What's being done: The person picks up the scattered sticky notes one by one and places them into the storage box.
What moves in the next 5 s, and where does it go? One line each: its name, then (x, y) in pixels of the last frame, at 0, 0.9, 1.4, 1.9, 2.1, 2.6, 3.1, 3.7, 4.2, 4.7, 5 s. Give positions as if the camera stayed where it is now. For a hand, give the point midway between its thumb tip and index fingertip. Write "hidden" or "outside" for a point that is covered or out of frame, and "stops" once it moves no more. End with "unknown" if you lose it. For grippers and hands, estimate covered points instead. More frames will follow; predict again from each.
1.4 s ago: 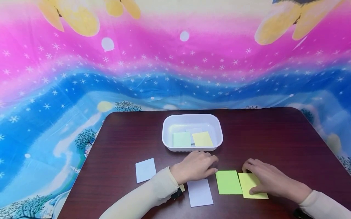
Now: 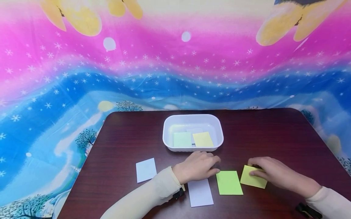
bright yellow sticky note pad: (254, 176) (254, 172) (254, 170) (253, 169) (252, 168) (250, 163) (246, 158) (240, 153) (237, 150) (232, 147) (230, 147)
left hand: (221, 168) (223, 165) (224, 164) (225, 162) (224, 161) (223, 157) (221, 154) (217, 149) (214, 147) (211, 145) (208, 143)
right hand: (253, 174) (252, 170) (252, 168) (252, 166) (251, 165) (249, 162) (246, 157) (239, 151) (236, 148) (231, 146) (229, 145)

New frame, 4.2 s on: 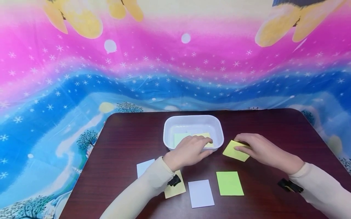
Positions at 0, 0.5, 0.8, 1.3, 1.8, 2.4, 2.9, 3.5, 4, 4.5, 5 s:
bright yellow sticky note pad: (237, 151) (232, 148) (231, 147) (228, 145) (225, 142) (220, 138) (213, 135) (210, 134) (207, 135) (206, 137) (205, 137)
left hand: (214, 147) (211, 145) (208, 144) (205, 142) (201, 140) (199, 138) (198, 136) (194, 134) (194, 134) stops
right hand: (236, 149) (231, 146) (229, 145) (227, 143) (223, 140) (219, 135) (213, 132) (209, 131) (206, 133) (204, 134) (203, 134)

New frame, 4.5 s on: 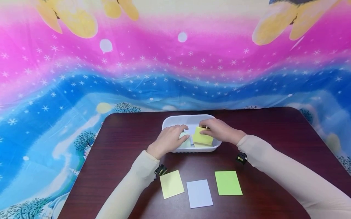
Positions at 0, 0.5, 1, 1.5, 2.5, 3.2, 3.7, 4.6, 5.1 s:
right hand: (202, 134) (201, 134) (200, 132) (198, 132) (197, 130) (196, 131) (196, 133) (197, 137) (196, 141)

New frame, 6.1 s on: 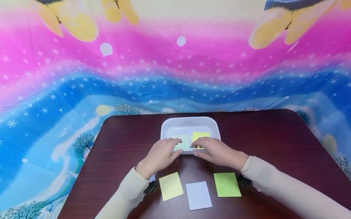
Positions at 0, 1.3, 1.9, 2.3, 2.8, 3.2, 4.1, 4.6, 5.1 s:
light blue sticky note pad: (152, 178) (152, 178) (152, 178) (152, 178) (152, 178) (152, 178) (145, 173) stops
left hand: (184, 147) (179, 154) (177, 156) (172, 159) (165, 162) (159, 167) (149, 173) (148, 170) (146, 166)
right hand: (195, 152) (191, 165) (189, 167) (188, 169) (186, 171) (184, 172) stops

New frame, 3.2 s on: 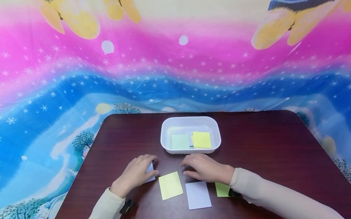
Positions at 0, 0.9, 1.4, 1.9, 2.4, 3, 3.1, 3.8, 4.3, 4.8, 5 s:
light blue sticky note pad: (148, 172) (145, 172) (143, 170) (144, 169) (146, 166) (149, 160) (151, 158) (160, 150) (166, 144) (170, 139) (172, 137)
left hand: (159, 166) (149, 172) (147, 169) (146, 165) (149, 162) (151, 157) (152, 156) (162, 149) (168, 144) (171, 138) (173, 136)
right hand: (184, 171) (182, 173) (182, 173) (181, 171) (180, 167) (181, 163) (181, 162) (185, 153) (188, 150) (190, 148) (191, 147)

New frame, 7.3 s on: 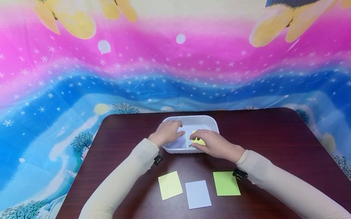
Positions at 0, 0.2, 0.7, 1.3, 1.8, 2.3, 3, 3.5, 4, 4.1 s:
left hand: (185, 130) (186, 130) (189, 132) (194, 139) (196, 145) (198, 152) (202, 162) (205, 170) (206, 175) (206, 175)
right hand: (193, 143) (194, 143) (197, 144) (204, 150) (210, 154) (217, 159) (222, 168) (222, 172) stops

